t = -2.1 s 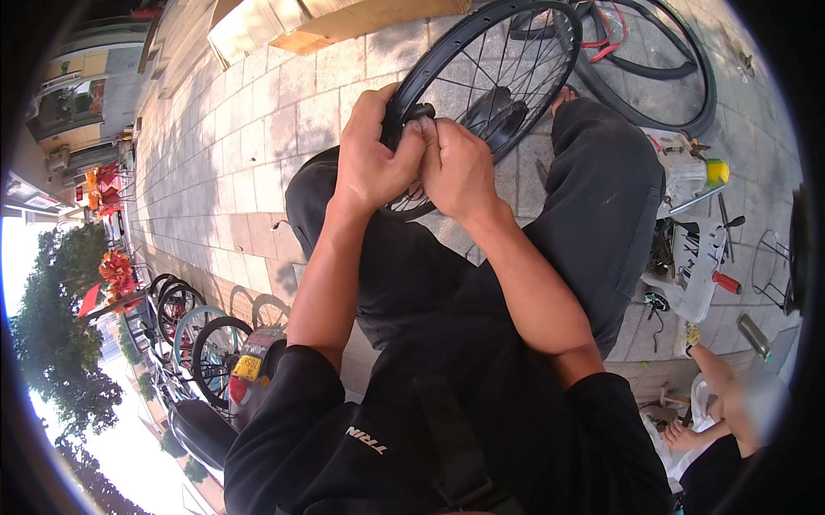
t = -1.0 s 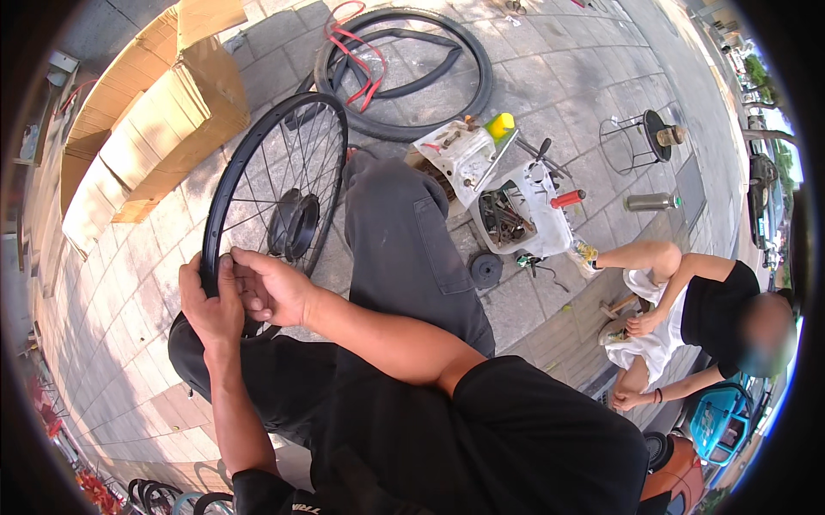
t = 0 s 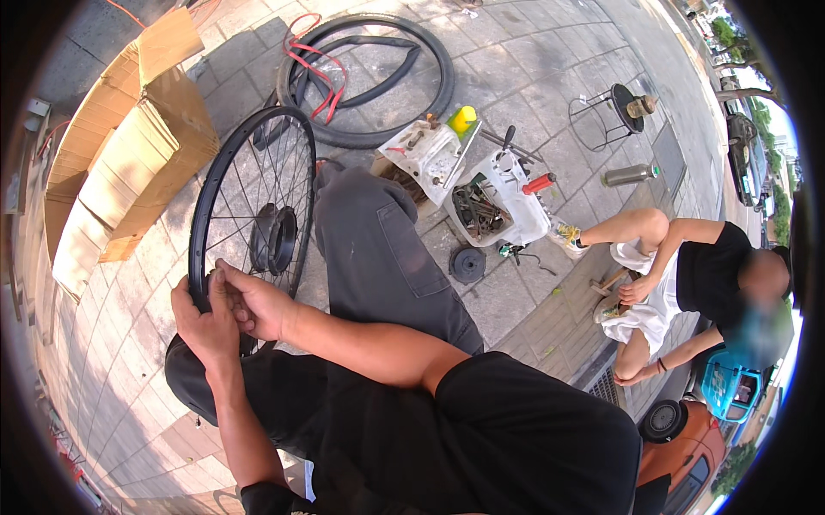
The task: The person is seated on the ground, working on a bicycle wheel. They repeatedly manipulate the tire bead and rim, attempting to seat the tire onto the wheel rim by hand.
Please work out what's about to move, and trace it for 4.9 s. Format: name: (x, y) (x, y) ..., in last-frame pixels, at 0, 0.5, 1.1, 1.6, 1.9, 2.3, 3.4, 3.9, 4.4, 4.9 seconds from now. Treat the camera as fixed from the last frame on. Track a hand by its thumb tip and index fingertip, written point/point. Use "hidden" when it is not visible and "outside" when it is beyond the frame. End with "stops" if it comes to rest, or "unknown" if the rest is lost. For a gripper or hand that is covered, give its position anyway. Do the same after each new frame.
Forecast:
black spoked bicycle wheel: (256, 221) (256, 224) (256, 225) (255, 220) (261, 225) (249, 222) (237, 243) (229, 247) stops
small black ring-shaped spoke wrench: (213, 274) (214, 277) (216, 281) (221, 273) (224, 268) (228, 261) (197, 276) (207, 271) hidden hidden
left hand: (214, 278)/(190, 276) (208, 283)/(192, 277) (218, 283)/(195, 279) (225, 289)/(200, 272) (221, 286)/(202, 271) (208, 282)/(197, 262) (166, 276)/(187, 288) (207, 280)/(196, 274) (236, 268)/(214, 253) (242, 262)/(224, 247)
right hand: (223, 260)/(226, 287) (221, 266)/(229, 295) (221, 263)/(232, 293) (227, 257)/(236, 290) (227, 259)/(235, 285) (225, 255)/(237, 274) (200, 277)/(209, 303) (215, 271)/(224, 293) (239, 241)/(244, 259) (244, 211)/(246, 232)

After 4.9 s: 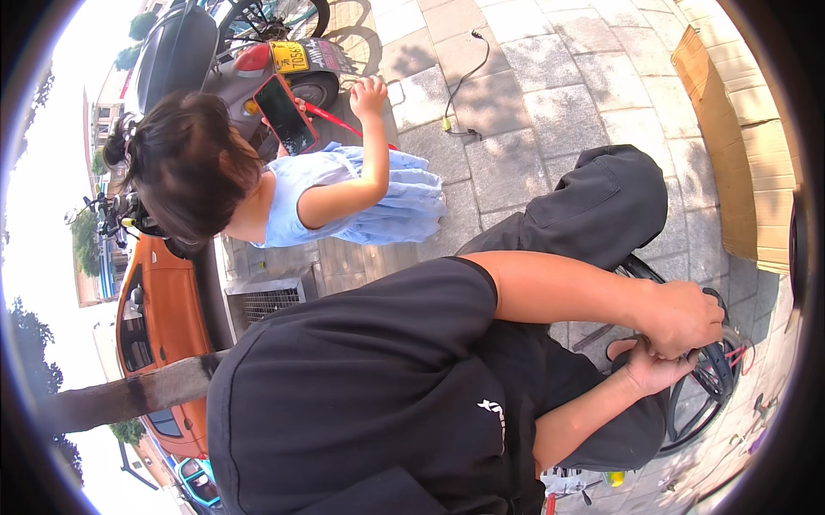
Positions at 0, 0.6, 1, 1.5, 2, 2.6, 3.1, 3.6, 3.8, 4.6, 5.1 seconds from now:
black spoked bicycle wheel: (699, 348) (702, 363) (700, 384) (695, 384) (695, 378) (696, 372) (696, 379) (695, 367) (695, 365) (693, 353) (691, 352)
left hand: (682, 351)/(699, 338) (684, 356)/(699, 341) (682, 349)/(706, 349) (680, 342)/(704, 344) (686, 342)/(703, 331) (695, 340)/(704, 326) (689, 353)/(700, 339) (685, 336)/(691, 314) (686, 335)/(689, 311) (702, 323)/(721, 303) (711, 320)/(723, 294)
right hand: (698, 343)/(689, 343) (694, 354)/(684, 356) (686, 346)/(676, 345) (687, 325)/(672, 336) (681, 347)/(664, 341) (675, 336)/(700, 343) (668, 318)/(691, 330) (689, 339)/(693, 330) (681, 336)/(692, 332) (694, 317)/(702, 300) (683, 310)/(699, 306)

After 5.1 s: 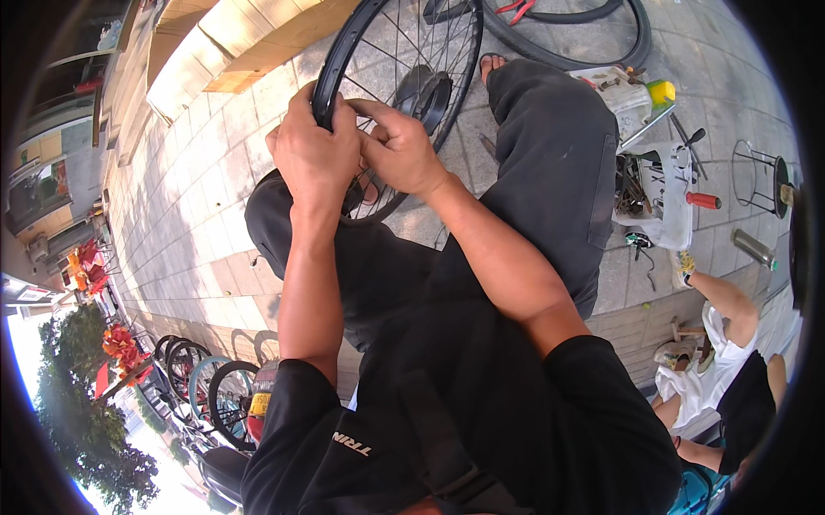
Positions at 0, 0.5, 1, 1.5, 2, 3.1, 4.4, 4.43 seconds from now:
black spoked bicycle wheel: (406, 88) (409, 82) (401, 86) (391, 86) (380, 90) (384, 89) (384, 83) (383, 82)
small black ring-shaped spoke wrench: hidden (345, 108) (343, 108) (341, 108) (359, 87) (337, 115) stops
left hand: (342, 97)/(316, 91) (355, 121)/(329, 92) (353, 116)/(326, 105) (338, 126)/(319, 112) (333, 126)/(320, 100) (334, 141)/(325, 100) (338, 128)/(323, 117) (338, 126)/(322, 116)
right hand: (355, 134)/(351, 107) (352, 107)/(339, 106) (356, 124)/(349, 101) (348, 106)/(335, 107) (365, 77)/(358, 87) (346, 112)/(343, 102) (350, 111)/(351, 107) (352, 110)/(353, 109)

